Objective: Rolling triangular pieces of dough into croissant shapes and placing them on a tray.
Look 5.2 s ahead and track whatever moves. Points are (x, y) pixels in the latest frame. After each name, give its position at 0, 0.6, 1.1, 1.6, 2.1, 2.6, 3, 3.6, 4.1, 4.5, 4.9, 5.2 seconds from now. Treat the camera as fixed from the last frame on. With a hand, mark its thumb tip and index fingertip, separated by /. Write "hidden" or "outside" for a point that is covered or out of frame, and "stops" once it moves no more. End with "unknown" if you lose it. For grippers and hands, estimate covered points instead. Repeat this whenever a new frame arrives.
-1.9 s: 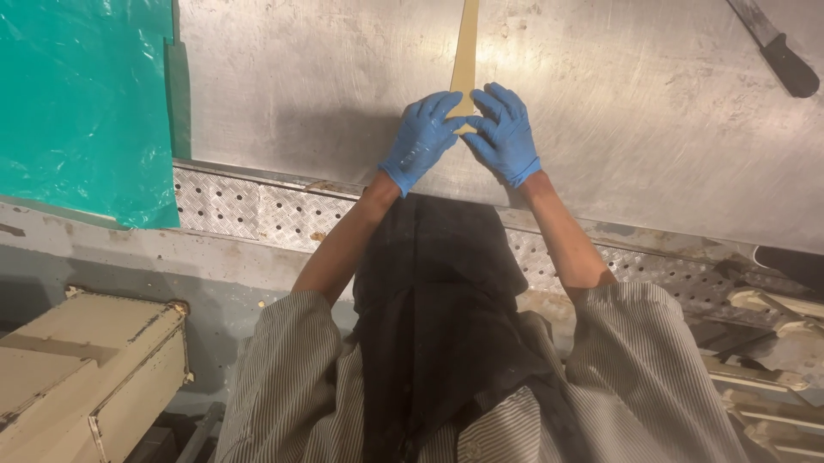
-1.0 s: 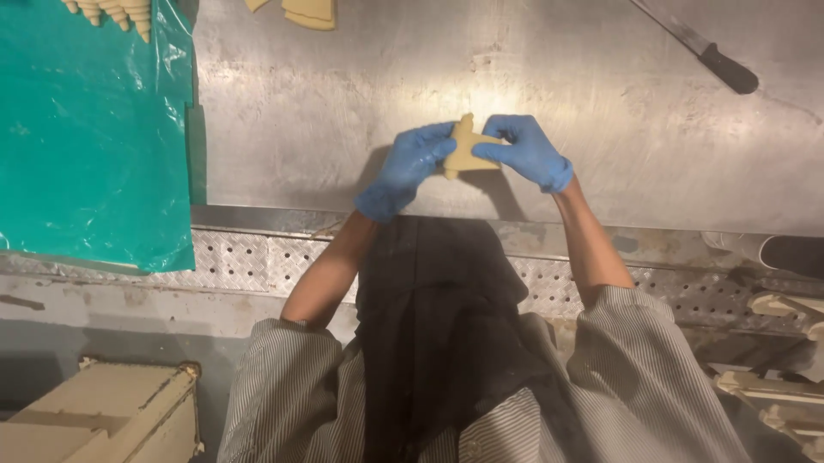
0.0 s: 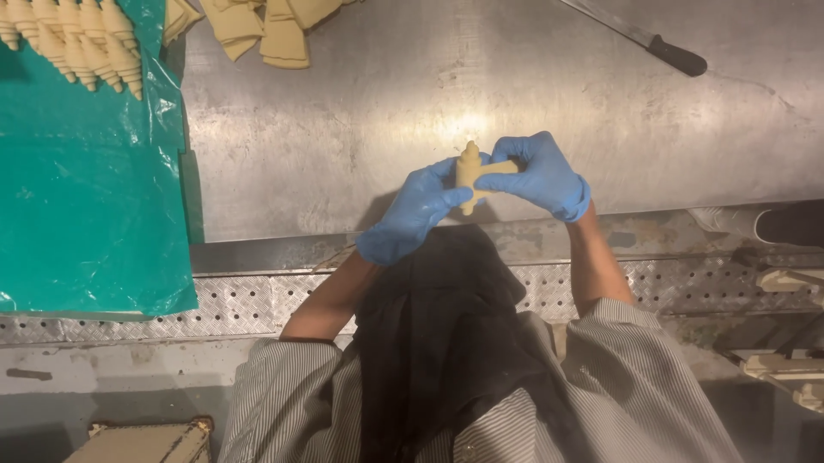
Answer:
pale croissant dough piece: (471, 176) (483, 181) (513, 193) (539, 200) (544, 202) (544, 207) (547, 202) (551, 198) (543, 187) (482, 157) (255, 108) (33, 70)
left hand: (466, 189)/(479, 164) (477, 194)/(488, 164) (508, 203)/(520, 171) (534, 211)/(545, 181) (543, 217)/(558, 190) (548, 217)/(558, 185) (544, 211)/(559, 182) (542, 211)/(555, 181) (532, 196)/(548, 171) (460, 164)/(485, 140) (233, 117)/(238, 98) (45, 77)/(17, 59)
right hand: (481, 182)/(492, 177) (495, 187)/(507, 182) (526, 194)/(538, 189) (552, 199)/(560, 195) (560, 198)/(569, 197) (559, 197)/(569, 195) (563, 191)/(570, 186) (569, 184)/(573, 173) (558, 170)/(562, 159) (494, 127)/(495, 105) (300, 83)/(292, 46) (303, 64)/(300, 32)

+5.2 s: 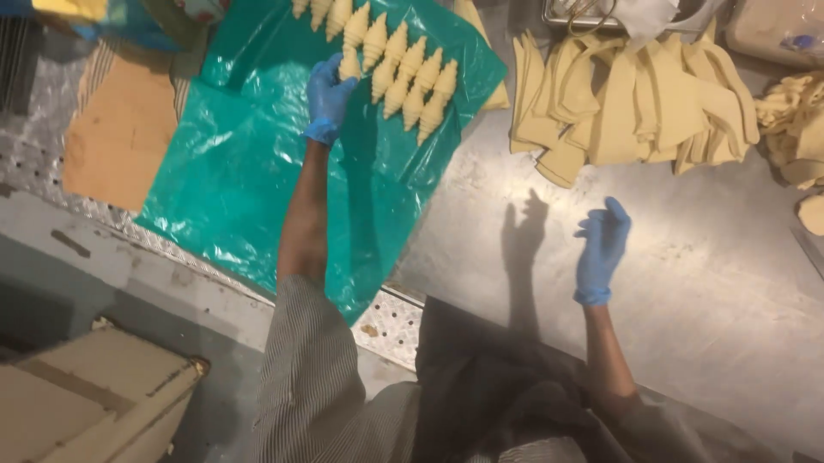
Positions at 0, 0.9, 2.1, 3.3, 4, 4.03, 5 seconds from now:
pale croissant dough piece: hidden (683, 141) (719, 192) (685, 327) (616, 279) (611, 286) (683, 326)
flat dough triangle: hidden hidden (727, 196) (698, 333) outside outside hidden
left hand: (359, 78)/(348, 53) (352, 92)/(330, 68) (733, 215)/(711, 171) (680, 323)/(683, 308) (579, 289)/(580, 275) (578, 291)/(579, 274) (677, 369)/(673, 325)
right hand: (592, 220)/(607, 200) (662, 158)/(697, 120) (724, 191)/(722, 189) (713, 339)/(695, 337) outside outside (715, 332)/(692, 312)

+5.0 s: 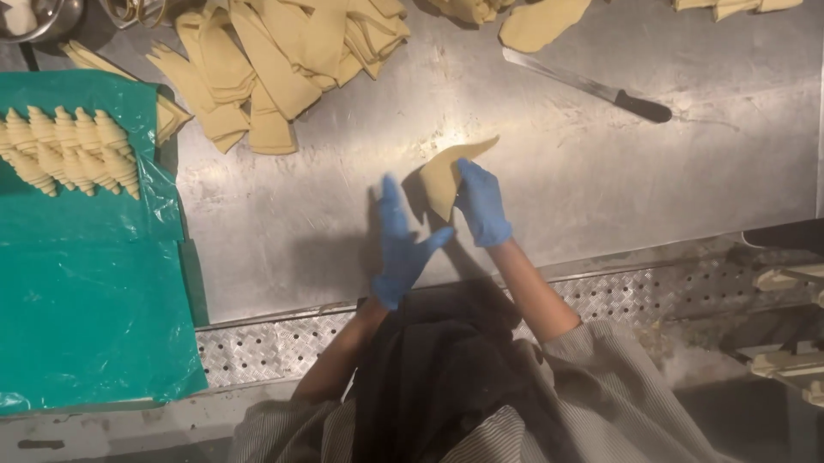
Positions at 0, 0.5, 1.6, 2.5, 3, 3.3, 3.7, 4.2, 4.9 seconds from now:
pale croissant dough piece: (444, 176) (429, 210) (417, 213) (412, 184) (412, 174) (411, 176) (407, 170) (424, 197) (409, 196)
left hand: (439, 216)/(396, 185) (425, 212)/(438, 200) (439, 271)/(423, 242) (447, 263)/(429, 227) (447, 259)/(430, 224) (448, 259)/(430, 222) (444, 261)/(427, 221) (429, 255)/(419, 225) (420, 260)/(389, 226)
right hand: (462, 162)/(447, 160) (468, 188)/(441, 218) (403, 193)/(398, 196) (391, 96)/(378, 108) (387, 49)/(378, 62) (383, 35)/(375, 47) (378, 18)/(370, 31) (400, 22)/(391, 23) (434, 243)/(439, 212)

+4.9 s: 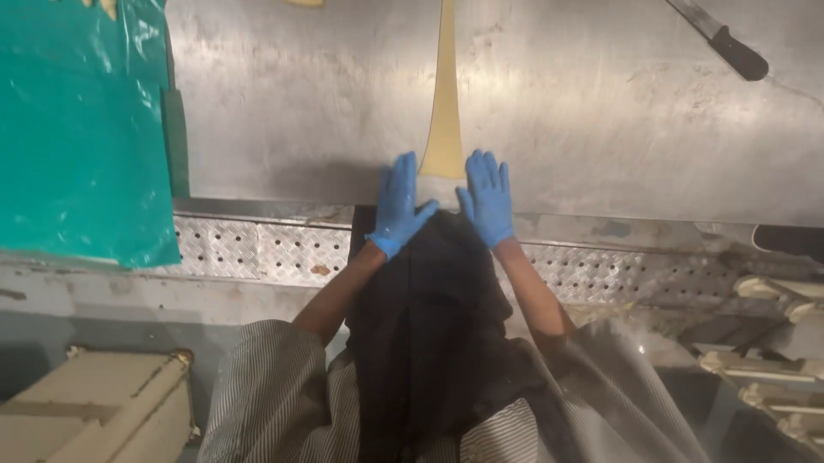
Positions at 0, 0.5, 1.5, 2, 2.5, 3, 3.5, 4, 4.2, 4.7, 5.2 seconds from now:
left hand: (437, 206)/(412, 159) (438, 211)/(416, 162) (441, 226)/(438, 175) (440, 215)/(436, 172) (445, 217)/(431, 165) (451, 212)/(437, 164) (446, 196)/(434, 146) (432, 164)/(434, 146) (430, 160)/(434, 144) (430, 156)/(434, 135) (443, 140)/(449, 105)
right hand: (457, 190)/(473, 156) (448, 191)/(466, 152) (430, 211)/(444, 169) (435, 206)/(444, 170) (429, 203)/(437, 168) (436, 191)/(440, 159) (442, 167)/(442, 153) (441, 161)/(445, 150) (439, 162)/(443, 143) (440, 151)/(442, 136) (442, 142)/(458, 97)

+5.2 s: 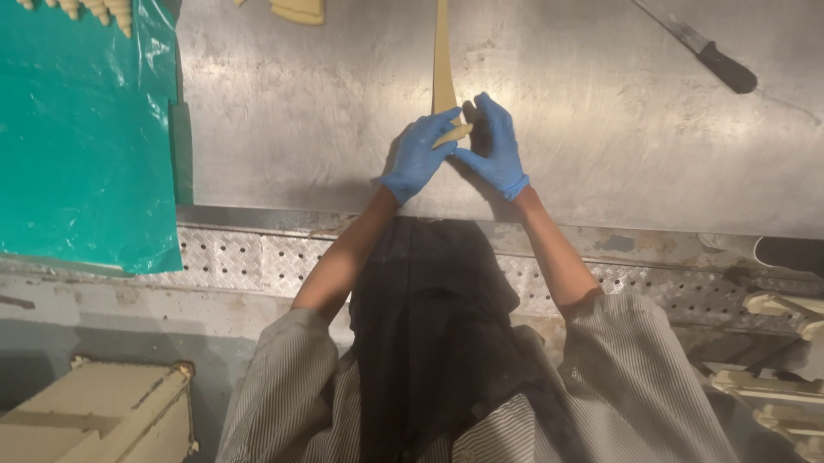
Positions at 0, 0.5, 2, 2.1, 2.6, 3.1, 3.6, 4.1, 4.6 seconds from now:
pale croissant dough piece: (448, 123) (506, 181) (540, 236) (542, 234) (544, 238) (543, 237) (539, 233) (545, 234) (538, 225)
left hand: (453, 147)/(459, 113) (490, 177)/(505, 155) (524, 244)/(536, 217) (524, 242)/(535, 214) (531, 246)/(543, 213) (531, 251)/(545, 218) (529, 246)/(547, 217) (534, 247)/(556, 214) (533, 241)/(552, 205)
right hand: (452, 149)/(468, 105) (501, 183)/(514, 178) (545, 245)/(558, 242) (547, 244)/(559, 242) (547, 245)/(556, 240) (549, 245)/(557, 241) (549, 238)/(557, 234) (556, 232)/(567, 231) (547, 226)/(560, 227)

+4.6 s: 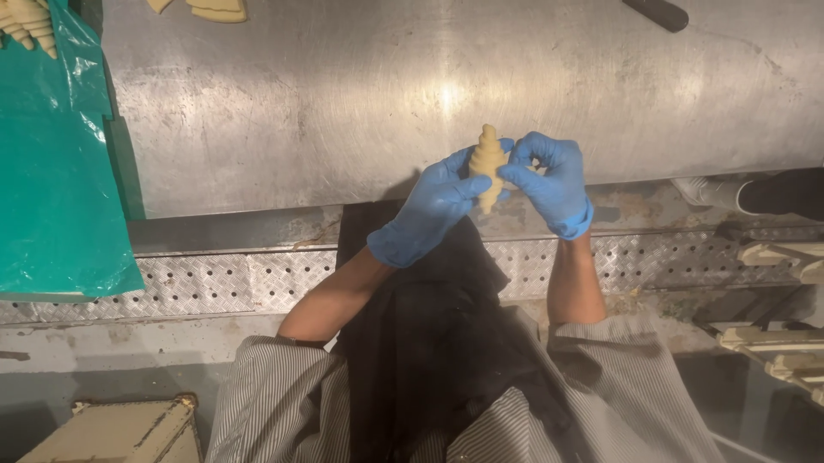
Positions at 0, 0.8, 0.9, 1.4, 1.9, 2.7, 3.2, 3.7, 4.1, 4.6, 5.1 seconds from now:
pale croissant dough piece: (488, 167) (309, 88) (271, 72) (137, 24) (135, 21) outside outside outside outside hidden hidden
flat dough triangle: hidden hidden hidden hidden hidden hidden outside outside outside (422, 134) (413, 161)
left hand: (484, 183)/(500, 148) (290, 95)/(317, 58) (242, 79)/(276, 40) (105, 25)/outside (114, 35)/(148, 3) outside outside outside (259, 64)/(275, 49) (417, 165)/(422, 162) (429, 206)/(424, 197)
right hand: (500, 171)/(514, 170) (341, 82)/(353, 82) (306, 63)/(316, 64) (174, 4)/(182, 8) outside outside outside outside outside (446, 149)/(448, 149) (404, 145)/(395, 151)

